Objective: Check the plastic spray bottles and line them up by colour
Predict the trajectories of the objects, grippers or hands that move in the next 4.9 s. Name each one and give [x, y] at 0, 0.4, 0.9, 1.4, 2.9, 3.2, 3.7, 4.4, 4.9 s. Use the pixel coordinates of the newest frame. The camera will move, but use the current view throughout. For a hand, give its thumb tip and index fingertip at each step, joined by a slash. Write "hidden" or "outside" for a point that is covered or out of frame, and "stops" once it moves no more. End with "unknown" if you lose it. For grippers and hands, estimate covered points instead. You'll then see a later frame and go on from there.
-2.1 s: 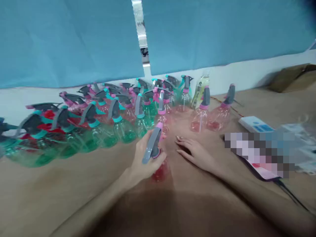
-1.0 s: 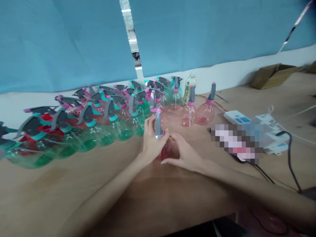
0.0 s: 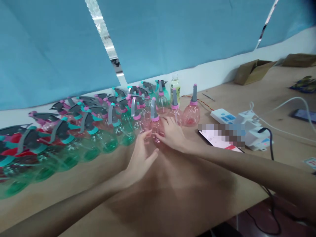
pink spray bottle with grey trigger: [175, 113] [175, 113] [174, 114] [174, 113] [129, 173] [128, 174] [130, 174] [132, 173] [133, 172]
left hand: [157, 149]/[152, 132] [154, 145]/[151, 139] [152, 143]/[151, 144] [159, 143]/[158, 145] [125, 162]/[125, 153] [125, 162]/[126, 156] [127, 161]/[128, 160] [129, 160]/[132, 152] [130, 158]/[132, 152]
right hand: [156, 132]/[159, 118] [157, 125]/[162, 114] [166, 121]/[166, 115] [170, 112]/[177, 105] [133, 195]/[134, 163] [155, 173]/[153, 153] [153, 168]/[150, 150] stops

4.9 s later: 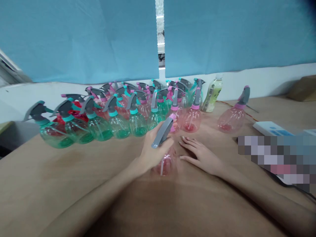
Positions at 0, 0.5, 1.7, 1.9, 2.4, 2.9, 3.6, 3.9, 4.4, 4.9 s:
left hand: [169, 139]/[172, 133] [168, 139]/[170, 137] [170, 138]/[169, 138] [168, 137]/[169, 136] [169, 137]/[169, 135] [170, 137]/[172, 131] [168, 138]/[168, 136] stops

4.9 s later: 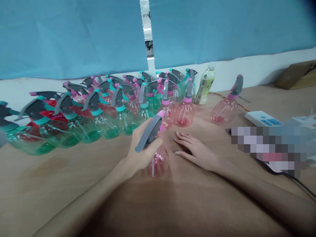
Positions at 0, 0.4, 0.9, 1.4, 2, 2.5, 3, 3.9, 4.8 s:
left hand: [159, 138]/[158, 137] [161, 138]/[164, 125] [162, 137]/[167, 124] [160, 136]/[160, 134] [161, 137]/[165, 129] [162, 136]/[162, 135] [160, 135]/[159, 135] [161, 135]/[161, 133] [159, 136]/[154, 138]

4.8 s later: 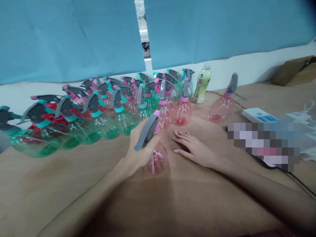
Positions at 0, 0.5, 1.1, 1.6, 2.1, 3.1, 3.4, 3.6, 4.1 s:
pink spray bottle with grey trigger: [155, 153] [155, 153] [155, 151] [168, 147] [203, 127] [203, 102] stops
left hand: [157, 135]/[152, 138] [156, 136]/[154, 137] [156, 134]/[158, 129] [171, 129]/[167, 106] [218, 111]/[212, 103] [201, 131]/[199, 124] [194, 122]/[192, 111] [189, 123]/[188, 111] [191, 131]/[191, 120]
right hand: [176, 152]/[172, 139] [176, 152]/[173, 139] [177, 153]/[172, 142] [182, 163]/[177, 139] [198, 138]/[203, 118] [201, 106]/[207, 98] unknown

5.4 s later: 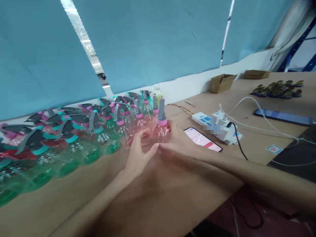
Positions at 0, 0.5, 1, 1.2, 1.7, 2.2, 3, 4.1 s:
pink spray bottle with grey trigger: [162, 130] [116, 170] [106, 184] [108, 184] [110, 184] [111, 181] [110, 182] [109, 183]
left hand: [156, 144]/[149, 132] [113, 155]/[112, 143] [97, 167]/[102, 158] [100, 166]/[100, 166] [101, 167]/[103, 162] [103, 165]/[104, 161] [102, 166]/[100, 164] [101, 166]/[98, 167]
right hand: [158, 143]/[162, 122] [100, 211]/[110, 164] [132, 184]/[130, 164] [132, 186]/[129, 163] [132, 182]/[129, 163] [136, 177]/[132, 162] stops

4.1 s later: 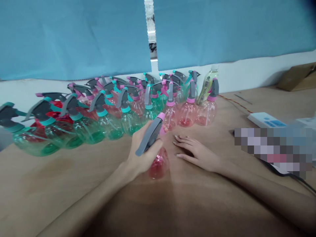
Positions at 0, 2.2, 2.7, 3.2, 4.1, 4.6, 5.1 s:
left hand: [160, 139]/[158, 140] [160, 139]/[161, 134] [162, 139]/[167, 121] [161, 140]/[165, 133] unknown

